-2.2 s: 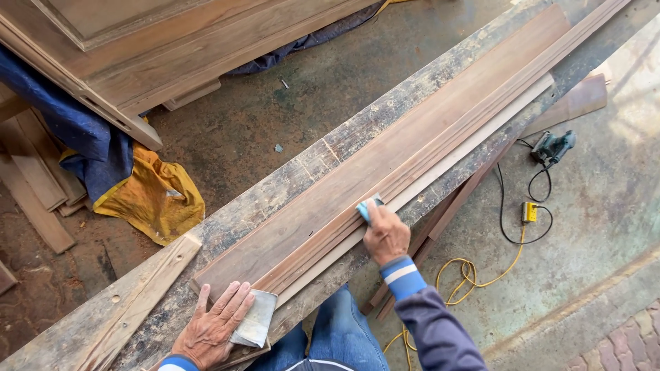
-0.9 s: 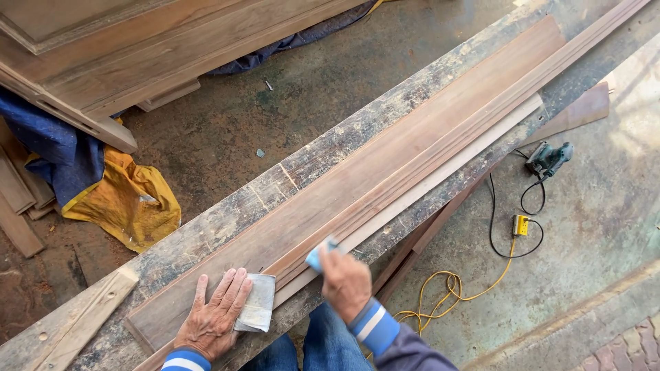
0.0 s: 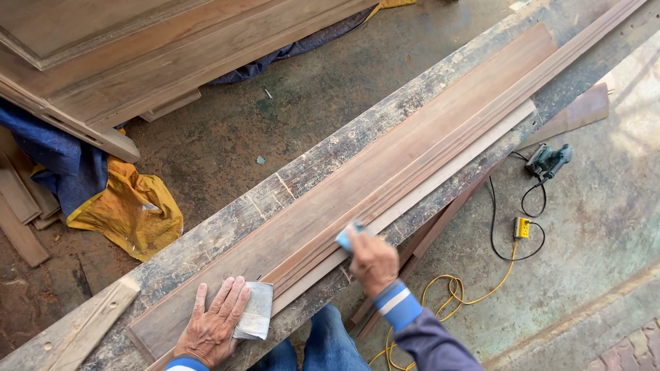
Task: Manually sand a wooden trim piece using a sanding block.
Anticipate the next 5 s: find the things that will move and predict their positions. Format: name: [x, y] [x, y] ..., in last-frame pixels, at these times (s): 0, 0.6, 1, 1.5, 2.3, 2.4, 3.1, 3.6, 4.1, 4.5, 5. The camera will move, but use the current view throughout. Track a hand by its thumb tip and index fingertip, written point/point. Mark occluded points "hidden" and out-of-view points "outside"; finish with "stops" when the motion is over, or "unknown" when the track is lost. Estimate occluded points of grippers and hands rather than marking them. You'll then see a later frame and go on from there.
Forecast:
blue folded sanding pad: [350, 236] [379, 210] [391, 207] [362, 229] [302, 272] [344, 242] [321, 257] [320, 257] [341, 250] [348, 245] [333, 263]
long grooved wooden trim: [388, 194] [389, 194] [390, 197] [392, 196] [378, 210] [380, 209] [384, 201] stops
right hand: [351, 241]/[353, 229] [383, 214]/[384, 212] [389, 214]/[393, 216] [362, 235]/[362, 226] [310, 275]/[311, 265] [347, 244]/[351, 240] [326, 261]/[329, 246] [322, 262]/[326, 257] [350, 248]/[352, 242] [360, 245]/[362, 244] [342, 257]/[345, 248]

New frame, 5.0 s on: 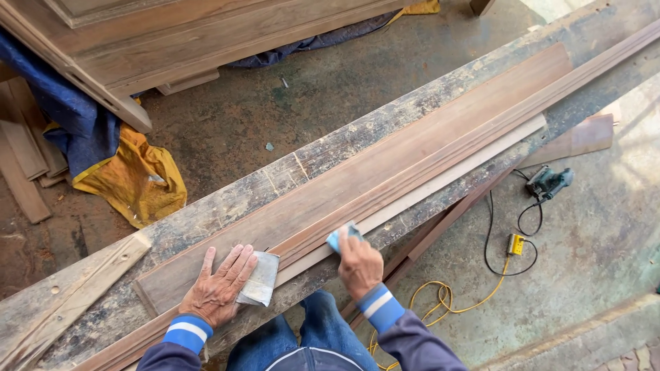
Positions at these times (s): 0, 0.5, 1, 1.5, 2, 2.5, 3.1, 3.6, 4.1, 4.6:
blue folded sanding pad: [342, 238] [325, 246] [301, 257] [234, 297] [245, 294] [254, 291] [328, 243] [335, 239] [305, 250] [337, 231]
grey-white sandpaper sheet: [260, 278] [260, 277] [261, 273] [176, 313] stops
long grooved wooden trim: [401, 184] [400, 184] [398, 186] [401, 188] [387, 193] [386, 196] [387, 193] [390, 194] [392, 190] [396, 186]
left hand: [248, 290]/[255, 256] [245, 288]/[258, 253] [244, 287]/[256, 251] [150, 330]/[170, 290] [148, 334]/[167, 294] stops
right hand: [351, 232]/[355, 225] [330, 253]/[330, 237] [308, 261]/[310, 246] [245, 304]/[237, 284] [263, 300]/[253, 281] [268, 297]/[257, 278] [324, 248]/[328, 247] [344, 246]/[343, 237] [315, 253]/[314, 240] [334, 238]/[335, 230]

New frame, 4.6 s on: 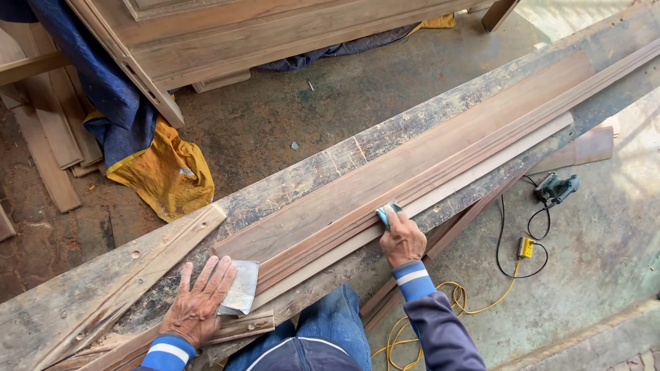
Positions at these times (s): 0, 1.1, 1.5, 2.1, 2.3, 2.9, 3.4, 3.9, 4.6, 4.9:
blue folded sanding pad: [387, 213] [389, 206] [388, 209] [375, 214] [338, 233] [343, 229] [365, 224] [374, 216] [408, 200] [423, 193]
grey-white sandpaper sheet: [240, 288] [248, 262] [265, 221] [268, 220] [266, 220] [267, 220] [267, 223] [265, 223] [281, 217] [283, 216]
long grooved wooden trim: [450, 169] [445, 169] [434, 176] [428, 177] [426, 176] [427, 173] [433, 168] [432, 171] [443, 168] [448, 163]
left hand: [216, 302]/[235, 263] [250, 280]/[235, 251] [277, 237]/[249, 217] [280, 238]/[251, 214] [280, 239]/[249, 215] [280, 239]/[251, 216] [279, 243]/[251, 218] [275, 241]/[250, 218] [282, 243]/[271, 206] [277, 239]/[273, 201]
right hand: [384, 219]/[385, 212] [397, 222]/[389, 203] [400, 213]/[383, 204] [388, 218]/[367, 213] [358, 236]/[336, 229] [360, 231]/[340, 226] [381, 225]/[360, 219] [389, 218]/[371, 209] [418, 211]/[411, 202] [427, 198]/[426, 189]

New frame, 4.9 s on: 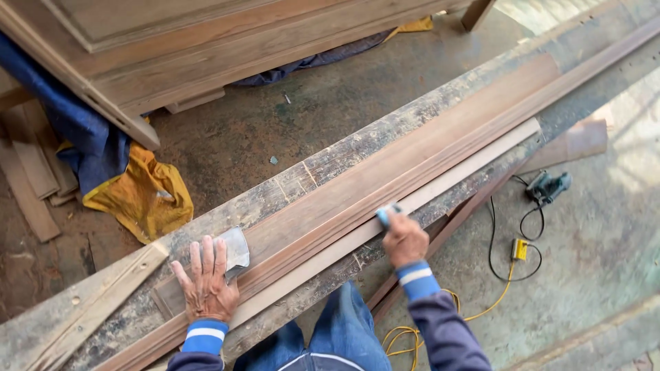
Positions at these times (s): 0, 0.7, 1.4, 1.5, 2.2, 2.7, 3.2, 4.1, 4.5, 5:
blue folded sanding pad: [388, 214] [357, 229] [370, 220] [401, 201] [374, 224] [391, 214] [421, 190] [450, 159] stops
grey-white sandpaper sheet: [233, 253] [231, 257] [231, 256] [232, 257] [227, 257] [228, 258] [227, 259] [423, 203] [369, 242] [332, 267]
long grooved wooden trim: [409, 182] [413, 179] [414, 179] [414, 180] [408, 182] [410, 183] [412, 182] [434, 172] stops
left hand: [230, 276]/[220, 240] [234, 282]/[218, 247] [235, 281]/[221, 245] [236, 281]/[222, 246] [230, 282]/[218, 247] [232, 284]/[217, 249] [227, 281]/[217, 249] [410, 207]/[424, 182] [356, 244]/[374, 215] [311, 273]/[332, 244]
right hand: [392, 220]/[391, 210] [359, 234]/[363, 228] [377, 224]/[376, 213] [397, 210]/[400, 203] [379, 223]/[383, 212] [393, 215]/[397, 203] [426, 192]/[427, 182] [458, 168]/[453, 155] stops

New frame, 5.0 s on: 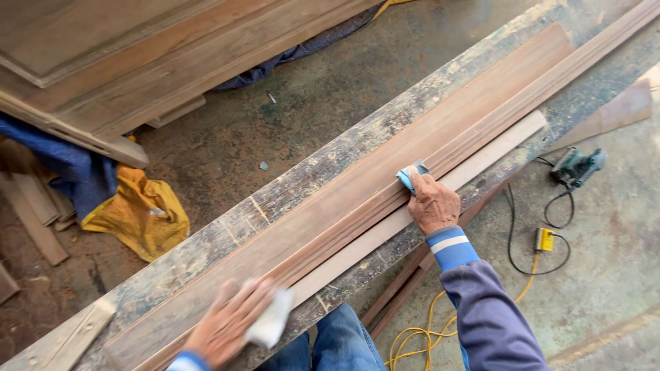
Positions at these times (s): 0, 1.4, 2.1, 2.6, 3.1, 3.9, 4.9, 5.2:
blue folded sanding pad: [410, 176] [412, 180] [340, 239] [286, 278] [266, 294] [240, 320] [294, 280] [269, 299]
grey-white sandpaper sheet: [270, 316] [217, 311] [181, 326] [181, 326] stops
long grooved wooden trim: [390, 197] [384, 201] [367, 208] [366, 212] [364, 211] [362, 216] stops
left hand: [249, 322]/[269, 291] [210, 327]/[205, 294] [176, 345]/[168, 311] [176, 346]/[167, 312] [174, 344]/[167, 309] [175, 350]/[164, 313] [175, 349]/[165, 314] [169, 352]/[164, 315]
right hand: [417, 189]/[412, 175] [418, 196]/[412, 183] [343, 247]/[342, 232] [297, 287]/[290, 267] [280, 298]/[272, 282] [263, 317]/[252, 300] [307, 288]/[297, 272] [286, 302]/[273, 285]

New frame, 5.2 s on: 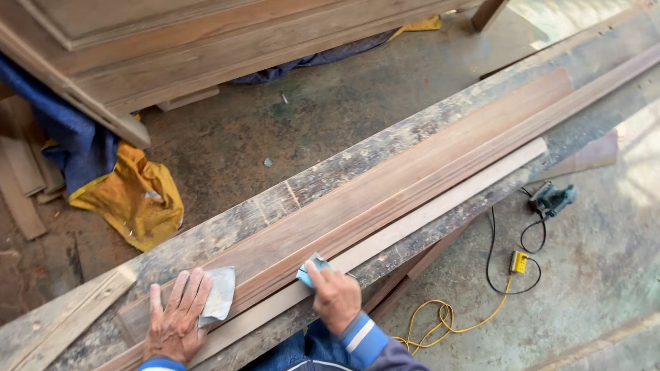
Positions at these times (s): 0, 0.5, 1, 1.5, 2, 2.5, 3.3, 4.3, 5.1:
blue folded sanding pad: [311, 271] [326, 255] [337, 246] [366, 221] [370, 216] [352, 228] [353, 249] [380, 226] [374, 229]
left hand: [206, 317]/[209, 277] [211, 313]/[206, 277] [201, 306]/[203, 281] [198, 303]/[201, 282] [198, 304]/[203, 281] [207, 317]/[204, 277] [205, 314]/[207, 278] [207, 312]/[203, 279] [211, 317]/[206, 281]
right hand: [327, 275]/[316, 257] [340, 256]/[331, 241] [341, 243]/[345, 233] [367, 222]/[371, 217] [373, 216]/[376, 210] [358, 229]/[360, 214] [359, 249]/[362, 236] [382, 232]/[382, 221] [384, 227]/[383, 220]

